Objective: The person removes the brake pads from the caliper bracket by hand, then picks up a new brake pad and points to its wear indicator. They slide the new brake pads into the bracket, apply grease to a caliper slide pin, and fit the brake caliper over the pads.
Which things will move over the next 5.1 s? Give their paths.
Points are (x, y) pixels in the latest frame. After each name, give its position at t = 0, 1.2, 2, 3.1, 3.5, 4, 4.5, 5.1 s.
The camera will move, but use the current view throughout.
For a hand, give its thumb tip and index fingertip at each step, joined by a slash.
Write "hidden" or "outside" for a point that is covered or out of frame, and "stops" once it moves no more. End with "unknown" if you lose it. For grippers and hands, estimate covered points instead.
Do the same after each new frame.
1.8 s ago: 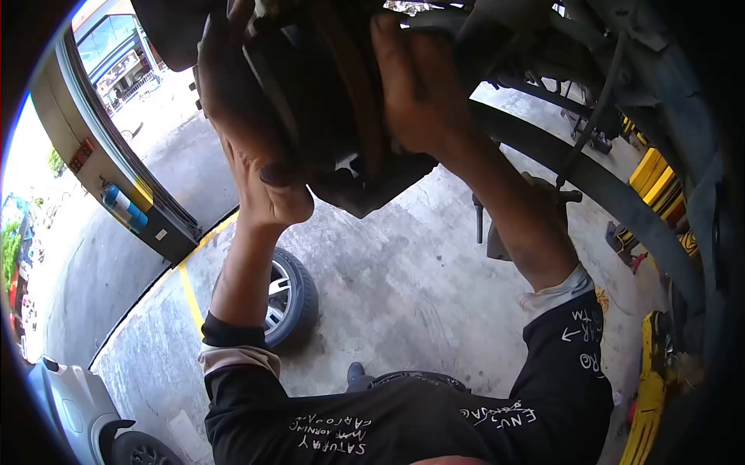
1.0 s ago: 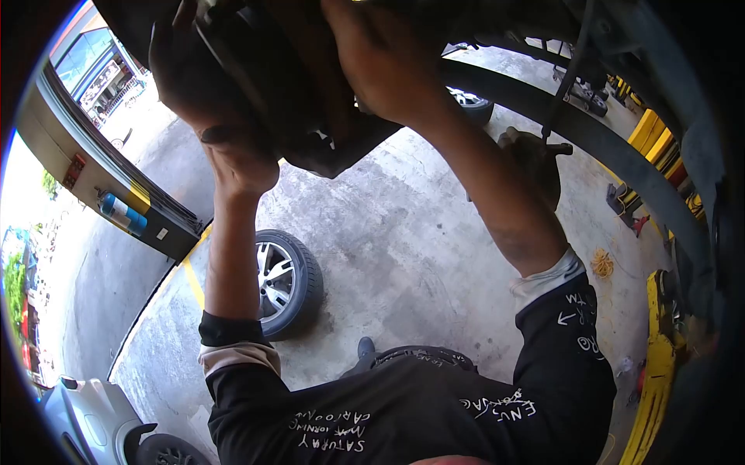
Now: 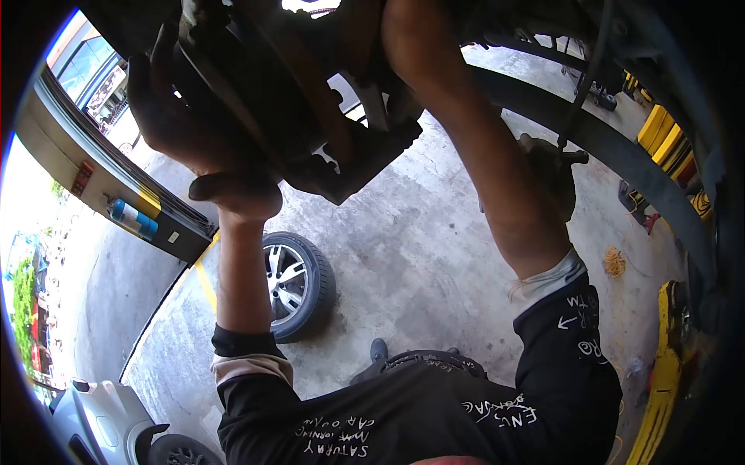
dark brown brake pad: (359, 56) (326, 50) (334, 55) (328, 62) (320, 59) (308, 69) (306, 71) (323, 61)
left hand: (192, 216)/(137, 57) (186, 229)/(122, 80) (188, 225)/(131, 65) (177, 233)/(128, 69) (180, 217)/(117, 78) (196, 200)/(126, 58) (196, 226)/(125, 67) (180, 247)/(114, 81)
right hand: outside (335, 29)/(330, 13) (342, 41)/(331, 9) (326, 13)/(325, 29) (323, 7)/(322, 32) (309, 15)/(321, 43) (273, 21)/(339, 62) (310, 15)/(331, 61)

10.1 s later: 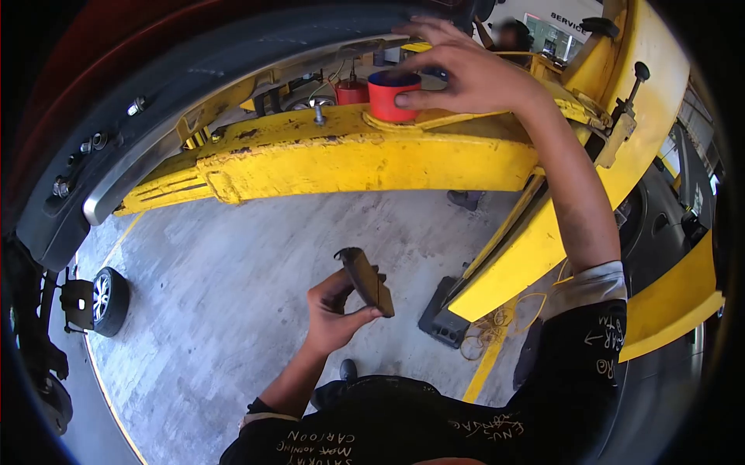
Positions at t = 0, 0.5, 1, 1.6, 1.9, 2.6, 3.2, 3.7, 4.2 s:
brown brake pad with metal clip: (367, 281) (335, 268) (341, 270) (351, 265) (354, 272) (346, 280) (353, 279) (309, 264) (279, 280)
left hand: (383, 313)/(375, 279) (347, 299)/(341, 267) (350, 299)/(342, 265) (356, 290)/(338, 246) (359, 297)/(339, 254) (353, 305)/(330, 260) (352, 301)/(333, 257) (319, 281)/(313, 259) (242, 288)/(274, 265)
right hand: (405, 96)/(402, 59) (373, 65)/(397, 68) (425, 8)/(410, 52) (455, 337)/(376, 242) (430, 347)/(380, 262) (387, 291)/(372, 283) (437, 338)/(376, 256) (449, 300)/(382, 244) (342, 350)/(320, 282)

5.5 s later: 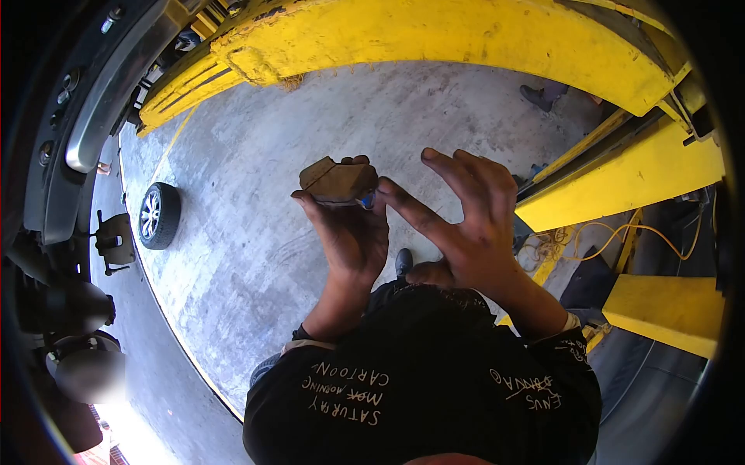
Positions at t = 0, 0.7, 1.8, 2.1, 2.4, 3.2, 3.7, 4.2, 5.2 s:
brown brake pad with metal clip: (339, 183) (334, 210) (86, 369) (80, 366) (75, 363) (63, 355) stops
left hand: (284, 199)/(332, 161) (325, 234)/(326, 189) (92, 364)/(87, 364) (65, 359)/(66, 365) (71, 352)/(76, 366) (69, 344)/(69, 353) (69, 342)/(68, 353) (67, 346)/(68, 357) (63, 353)/(65, 354)
right hand: (398, 280)/(391, 190) (458, 219)/(465, 193) (203, 283)/(233, 296) (161, 282)/(193, 302) (142, 279)/(172, 294) (83, 356)/(77, 345) (81, 349)/(77, 344) (80, 352)/(75, 346) (76, 353)/(66, 345)

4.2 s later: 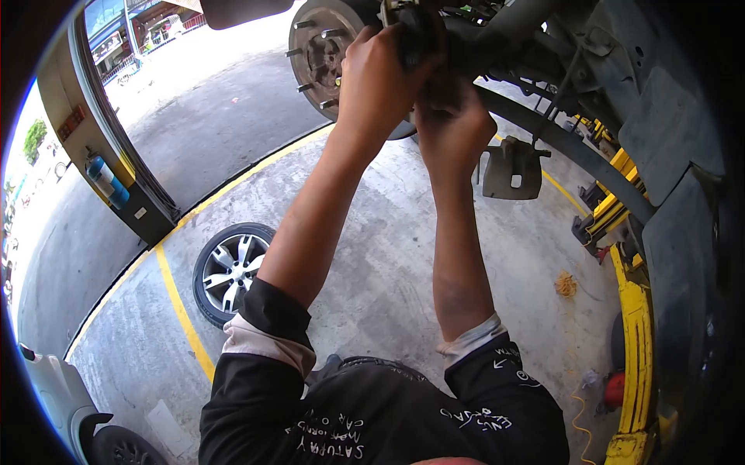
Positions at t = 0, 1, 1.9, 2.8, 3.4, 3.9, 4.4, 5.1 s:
brown brake pad with metal clip: (407, 41) (408, 47) (409, 49) (414, 45) (414, 42) (408, 45) (413, 41) (416, 60)
left hand: (437, 58)/(407, 43) (426, 39)/(412, 38) (427, 40)/(410, 41) (427, 40)/(417, 50) (427, 39)/(418, 50) (428, 45)/(413, 42) (427, 39)/(410, 40) (443, 61)/(423, 51)
right hand: (417, 87)/(434, 82) (415, 73)/(415, 42) (414, 69)/(409, 49) (416, 69)/(408, 50) (422, 69)/(408, 45) (420, 73)/(407, 45) (427, 70)/(406, 45) (426, 67)/(411, 55)

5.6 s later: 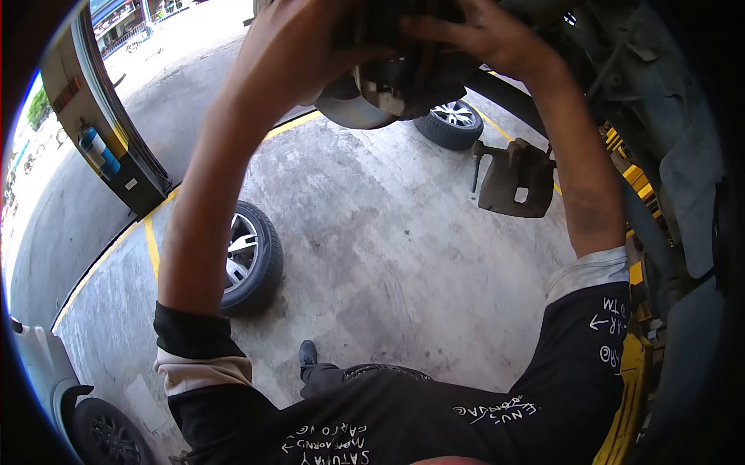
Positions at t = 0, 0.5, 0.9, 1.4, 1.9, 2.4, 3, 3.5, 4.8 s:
brown brake pad with metal clip: (382, 35) (373, 4) (395, 7) (394, 14) (394, 14) hidden hidden hidden hidden
left hand: (381, 54)/outside (371, 42)/outside (295, 151)/(294, 82) (334, 308)/(357, 261) (275, 335)/(267, 324) (289, 346)/(286, 338) (334, 371)/(334, 365) (312, 356)/(306, 353) (324, 315)/(319, 314)
right hand: (394, 23)/(379, 7) (397, 12)/outside (393, 14)/(429, 4) (409, 271)/(413, 253) (348, 429)/(337, 415) outside unknown

